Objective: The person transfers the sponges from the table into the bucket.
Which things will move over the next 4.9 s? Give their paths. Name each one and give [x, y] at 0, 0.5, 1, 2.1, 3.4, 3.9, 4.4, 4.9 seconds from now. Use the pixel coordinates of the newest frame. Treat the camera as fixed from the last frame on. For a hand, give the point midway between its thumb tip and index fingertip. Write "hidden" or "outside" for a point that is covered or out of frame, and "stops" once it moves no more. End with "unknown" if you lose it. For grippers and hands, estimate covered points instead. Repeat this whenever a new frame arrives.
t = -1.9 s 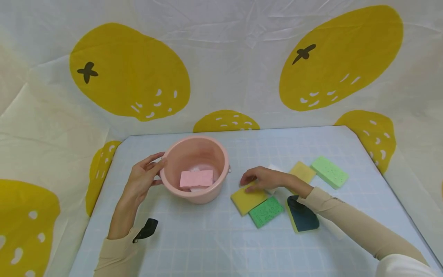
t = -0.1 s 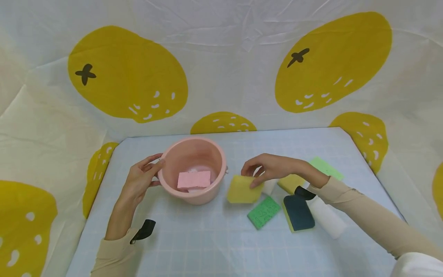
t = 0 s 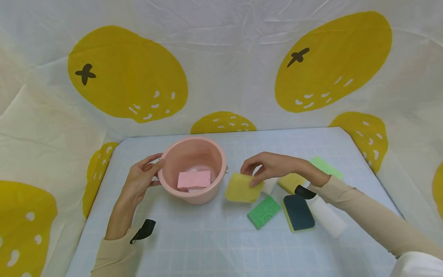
thick yellow sponge: [243, 188] [239, 180] [228, 166] [199, 148] [195, 159] [196, 160] [200, 160] [200, 160]
right hand: [247, 183] [243, 173] [234, 158] [206, 142] [188, 159] [189, 160] [201, 153] [216, 146]

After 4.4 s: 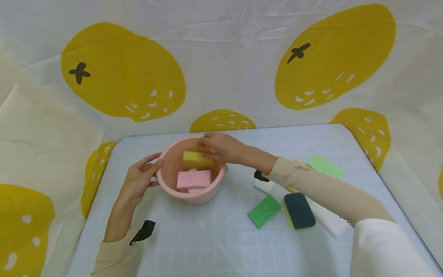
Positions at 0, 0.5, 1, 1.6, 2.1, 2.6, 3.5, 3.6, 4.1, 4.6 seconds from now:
white sponge: [265, 184] [265, 184] [265, 184] [265, 184] [265, 184] [265, 184] [263, 178] [262, 179] [261, 181] [255, 176]
right hand: [199, 153] [214, 145] [231, 145] [248, 151] [260, 157] [267, 165] [266, 171] [266, 172] [267, 169] [270, 162]

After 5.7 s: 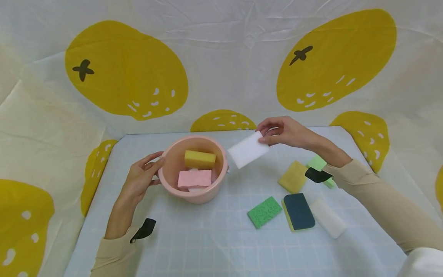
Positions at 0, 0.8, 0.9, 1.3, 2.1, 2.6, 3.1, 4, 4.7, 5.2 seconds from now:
white sponge: [248, 149] [218, 147] [215, 147] [201, 156] [193, 176] [200, 179] stops
right hand: [260, 138] [229, 133] [225, 134] [210, 144] [195, 165] [202, 173] [203, 165] [228, 156] [246, 167] [253, 181]

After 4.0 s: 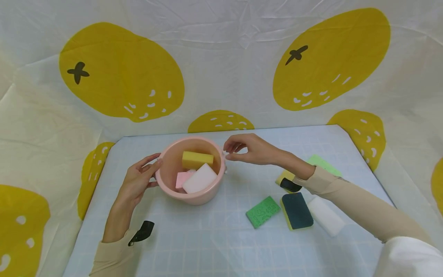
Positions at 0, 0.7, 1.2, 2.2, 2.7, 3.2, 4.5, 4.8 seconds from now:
bright green sponge: [262, 212] [262, 212] [262, 212] [262, 212] [262, 212] [265, 213] [249, 195] [244, 188]
right hand: [225, 157] [243, 168] [250, 181] [257, 210] [260, 214] [260, 212] [252, 192] [248, 185]

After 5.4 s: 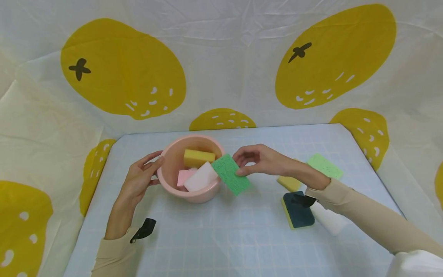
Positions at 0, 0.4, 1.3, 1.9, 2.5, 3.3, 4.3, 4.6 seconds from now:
bright green sponge: [231, 175] [218, 167] [192, 162] [184, 168] [184, 169] [180, 170] stops
right hand: [235, 170] [223, 162] [195, 155] [186, 162] [183, 163] [195, 156] [233, 149] [245, 148]

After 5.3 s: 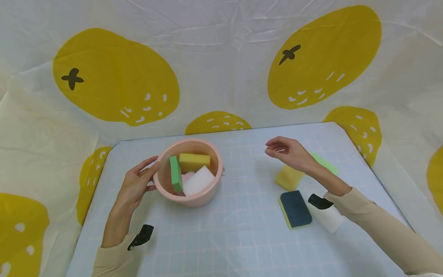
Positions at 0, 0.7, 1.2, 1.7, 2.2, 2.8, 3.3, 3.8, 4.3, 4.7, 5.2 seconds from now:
pale yellow sponge: [289, 177] [289, 177] [289, 177] [289, 177] [286, 175] [282, 176] [281, 169] [274, 165] [256, 160] [247, 155] [239, 149]
right hand: [267, 150] [290, 157] [299, 163] [303, 171] [300, 172] [298, 172] [296, 159] [291, 154] [279, 146] [272, 141] [262, 136]

